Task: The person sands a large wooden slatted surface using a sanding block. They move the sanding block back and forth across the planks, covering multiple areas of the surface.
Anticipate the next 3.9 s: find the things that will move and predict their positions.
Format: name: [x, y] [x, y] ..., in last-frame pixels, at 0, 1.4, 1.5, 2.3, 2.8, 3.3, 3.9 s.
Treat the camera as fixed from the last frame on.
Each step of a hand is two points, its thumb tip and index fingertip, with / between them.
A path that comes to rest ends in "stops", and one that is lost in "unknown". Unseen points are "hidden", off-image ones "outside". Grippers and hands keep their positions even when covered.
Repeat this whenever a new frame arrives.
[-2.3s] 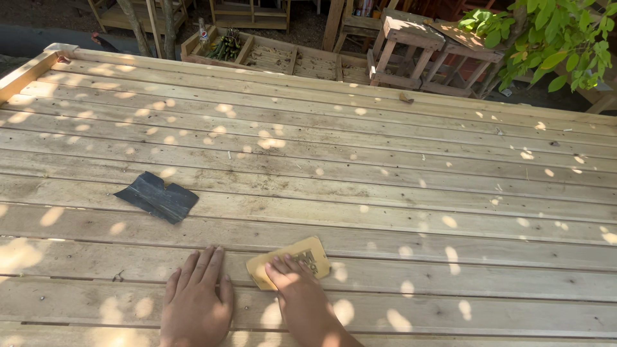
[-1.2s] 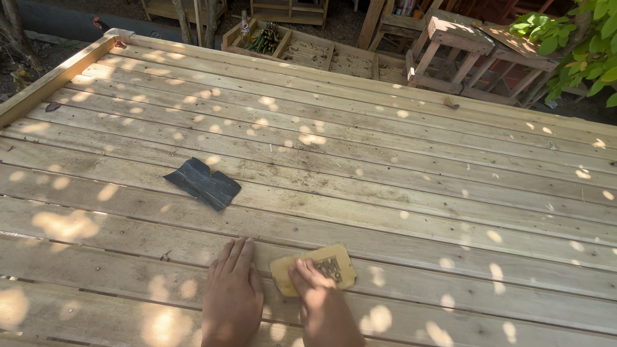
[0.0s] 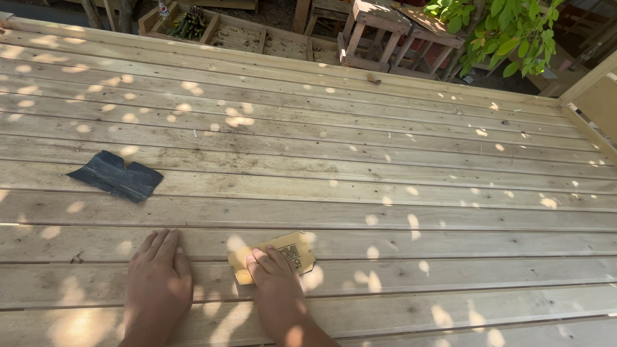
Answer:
tan-backed sandpaper sheet with black grit side: [272, 257] [274, 255] [242, 251] [215, 243] [355, 245] [200, 250] [277, 253]
left hand: [178, 251]/[174, 232] [185, 252]/[176, 231] [185, 251]/[177, 230] [168, 246]/[161, 226] [161, 242]/[154, 223] [202, 281]/[205, 245] [288, 274]/[294, 258]
right hand: [267, 280]/[254, 259] [267, 271]/[260, 266] [235, 269]/[227, 262] [215, 272]/[203, 258] [347, 259]/[340, 246] [214, 284]/[193, 265] [416, 270]/[417, 251]

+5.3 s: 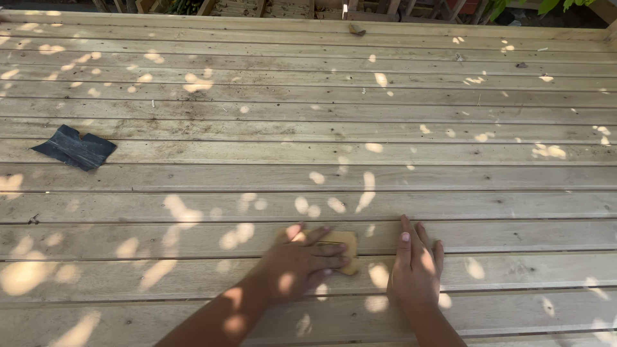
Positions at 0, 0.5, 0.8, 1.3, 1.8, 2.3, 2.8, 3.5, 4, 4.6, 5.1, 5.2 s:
tan-backed sandpaper sheet with black grit side: [320, 251] [334, 245] [274, 244] [361, 237] [262, 247] [151, 234] [297, 228] [320, 249] [355, 234] [277, 249] [187, 266] [208, 267]
left hand: [327, 277]/[341, 264] [349, 268]/[361, 257] [282, 268]/[300, 259] [381, 266]/[383, 265] [275, 270]/[292, 250] [174, 243]/[187, 221] [312, 246]/[320, 230] [332, 274]/[344, 260] [375, 265]/[381, 255] [289, 273]/[307, 255] [189, 294]/[219, 276] [223, 292]/[249, 277]
right hand: [404, 240]/[404, 221] [397, 238]/[397, 218] [394, 229]/[392, 214] [397, 233]/[396, 211] [397, 228]/[397, 212] [401, 225]/[401, 208] [403, 222]/[403, 208] [411, 217]/[402, 202] [407, 215]/[401, 202] [399, 269]/[393, 248] [404, 277]/[414, 255] [405, 281]/[418, 258]

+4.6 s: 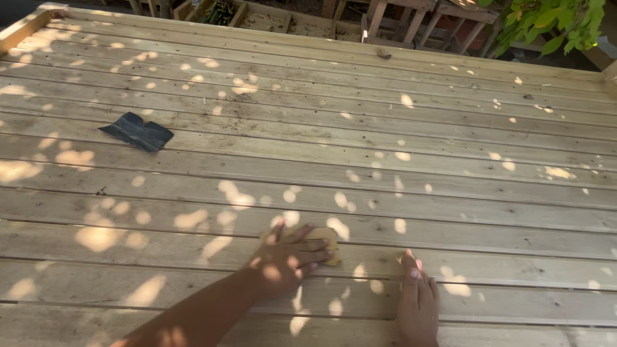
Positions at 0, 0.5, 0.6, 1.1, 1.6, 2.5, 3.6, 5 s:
tan-backed sandpaper sheet with black grit side: [304, 245] [222, 253] [243, 255] [309, 280] [325, 272] [208, 249] [409, 260] [294, 283]
left hand: [316, 267]/[330, 253] [224, 279]/[249, 266] [256, 279]/[278, 269] [326, 309]/[341, 290] [343, 298]/[356, 278] [230, 264]/[245, 249] [433, 294]/[442, 287] [295, 318]/[313, 310]
right hand: [415, 271]/[408, 254] [424, 277]/[431, 260] [424, 281]/[434, 262] [415, 287]/[429, 269] [414, 289]/[425, 271] [407, 271]/[425, 261] [442, 299]/[458, 283] outside/[454, 340]

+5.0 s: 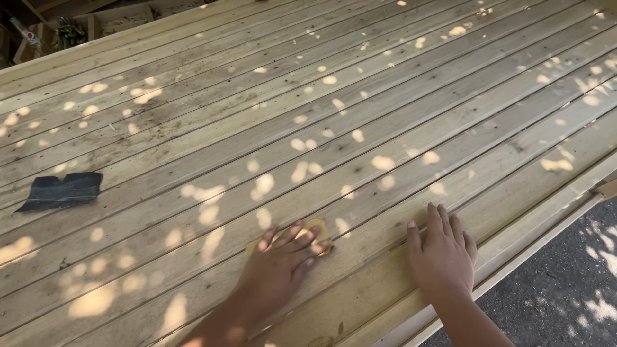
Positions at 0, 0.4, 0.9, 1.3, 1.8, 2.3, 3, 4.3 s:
tan-backed sandpaper sheet with black grit side: [292, 239] [290, 238] [249, 305] [404, 204] [220, 318] [375, 219] [190, 288] [315, 291]
left hand: [308, 264]/[321, 250] [304, 262]/[319, 251] [275, 329]/[294, 308] [429, 227]/[436, 215] outside/[259, 319] [398, 244]/[411, 233] [191, 304]/[203, 281] [334, 322]/[352, 308]
right hand: [414, 224]/[435, 203] [416, 226]/[427, 209] [422, 233]/[434, 215] [433, 227]/[442, 210] [426, 222]/[434, 207] [426, 218]/[433, 206] [326, 306]/[326, 297] [438, 218]/[442, 204]

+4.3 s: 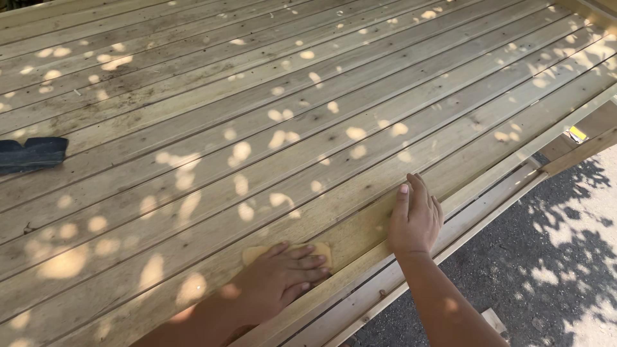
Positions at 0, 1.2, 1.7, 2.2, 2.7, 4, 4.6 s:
tan-backed sandpaper sheet with black grit side: [289, 258] [360, 207] [376, 203] [202, 307] [357, 219] [361, 220] [342, 232]
left hand: [307, 286]/[325, 273] [385, 241]/[394, 228] [401, 234]/[414, 221] [216, 346]/[241, 328] [376, 260]/[397, 235] [385, 258]/[401, 234] [363, 265]/[382, 246]
right hand: [405, 188]/[409, 176] [389, 198]/[396, 178] [409, 200]/[437, 182] [365, 225]/[393, 217] [369, 245]/[393, 229] [376, 252]/[393, 233] [373, 258]/[390, 237]

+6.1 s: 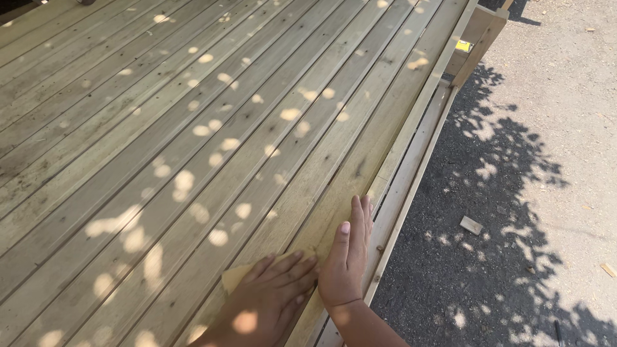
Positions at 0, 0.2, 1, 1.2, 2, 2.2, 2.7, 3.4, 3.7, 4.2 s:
tan-backed sandpaper sheet with black grit side: [270, 273] [317, 176] [315, 176] [331, 172] [317, 208] [263, 293] outside outside outside outside
left hand: [299, 299]/[313, 271] [345, 186]/[354, 168] [342, 189]/[353, 173] [359, 187]/[367, 169] [349, 232]/[356, 209] [297, 320]/[313, 292] outside outside outside outside
right hand: [347, 224]/[355, 198] [347, 224]/[356, 199] [345, 218]/[355, 195] [347, 215]/[356, 193] [352, 195]/[358, 180] [341, 191]/[347, 178] [315, 225]/[328, 201] outside outside outside

